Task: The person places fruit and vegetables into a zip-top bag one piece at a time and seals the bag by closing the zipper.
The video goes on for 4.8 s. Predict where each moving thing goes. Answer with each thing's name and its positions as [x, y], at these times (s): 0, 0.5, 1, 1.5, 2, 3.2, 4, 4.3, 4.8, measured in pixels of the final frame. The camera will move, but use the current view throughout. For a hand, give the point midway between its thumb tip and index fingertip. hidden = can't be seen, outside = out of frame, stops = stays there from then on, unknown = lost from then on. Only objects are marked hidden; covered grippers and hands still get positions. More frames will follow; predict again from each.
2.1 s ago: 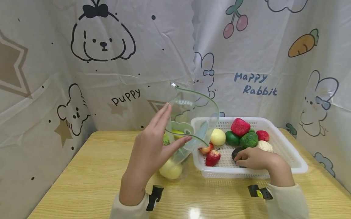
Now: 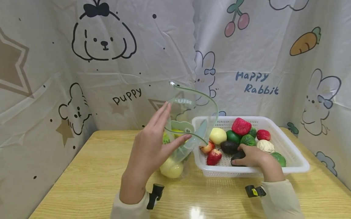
large black avocado: [239, 158] [240, 157] [241, 151] [245, 123] [234, 113] [214, 122] [209, 122] [187, 149] [165, 163]
left hand: [177, 120] [177, 120] [176, 120] [178, 121] [178, 121] [179, 121] [178, 121] [176, 120] [170, 118]
right hand: [229, 156] [230, 157] [231, 149] [238, 120] [229, 117] [211, 125] [205, 126] stops

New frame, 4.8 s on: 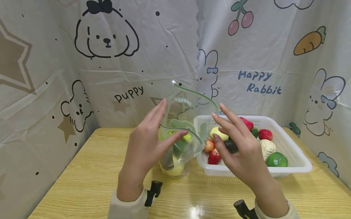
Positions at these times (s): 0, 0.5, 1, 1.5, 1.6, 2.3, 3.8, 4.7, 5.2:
round green lime: [277, 161] [277, 161] [277, 161] [277, 161] [277, 161] [262, 159] [241, 111] [188, 148] [182, 152]
left hand: [173, 116] [174, 116] [174, 116] [174, 117] [174, 117] [174, 116] [180, 119] stops
right hand: [208, 126] [213, 124] [234, 114] [261, 134] [261, 138] [250, 157] [229, 115] [218, 119] [244, 108]

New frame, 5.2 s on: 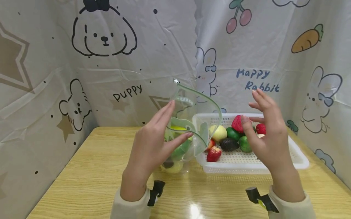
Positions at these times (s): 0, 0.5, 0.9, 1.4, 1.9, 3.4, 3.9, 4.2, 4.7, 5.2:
wrinkled green avocado: [246, 144] [247, 144] [246, 145] [246, 147] [248, 143] [229, 111] [219, 113] [214, 113] [196, 137] [197, 137]
right hand: [241, 106] [241, 148] [236, 151] [233, 150] [237, 146] [225, 117] [215, 121] [211, 121] [214, 120] [216, 119]

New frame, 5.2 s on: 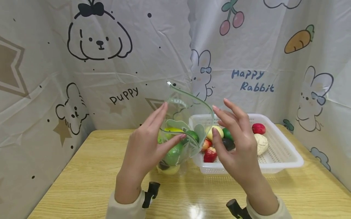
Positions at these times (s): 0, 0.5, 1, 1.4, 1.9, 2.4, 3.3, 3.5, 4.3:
red and yellow pear: [210, 155] [210, 155] [210, 155] [210, 155] [208, 155] [209, 157] [218, 155] [219, 142] [208, 107]
right hand: [209, 120] [213, 118] [220, 115] [220, 122] [200, 149] [200, 152] [207, 152] [209, 140] [200, 122]

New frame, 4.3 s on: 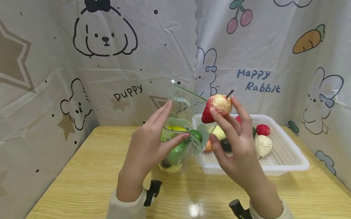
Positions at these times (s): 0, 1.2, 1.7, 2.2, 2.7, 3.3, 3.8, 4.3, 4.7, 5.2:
red and yellow pear: [217, 108] [185, 145] stops
cream white pear: [263, 146] [263, 146] [263, 146] [263, 146] [260, 144] [259, 146] [253, 153] [249, 153] [247, 150] [245, 150]
right hand: [207, 122] [190, 136] [195, 133] [245, 114] [250, 141] [251, 147] [251, 152] [238, 149] stops

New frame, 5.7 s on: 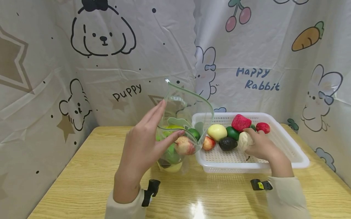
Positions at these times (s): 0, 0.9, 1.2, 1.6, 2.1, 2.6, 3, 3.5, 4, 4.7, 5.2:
cream white pear: [246, 142] [251, 107] [246, 99] [228, 102] [197, 112] [168, 127] [172, 127] stops
right hand: [237, 140] [244, 111] [241, 110] [225, 113] [207, 116] [209, 116] [219, 111] [217, 119] [217, 143] [217, 147] [218, 148]

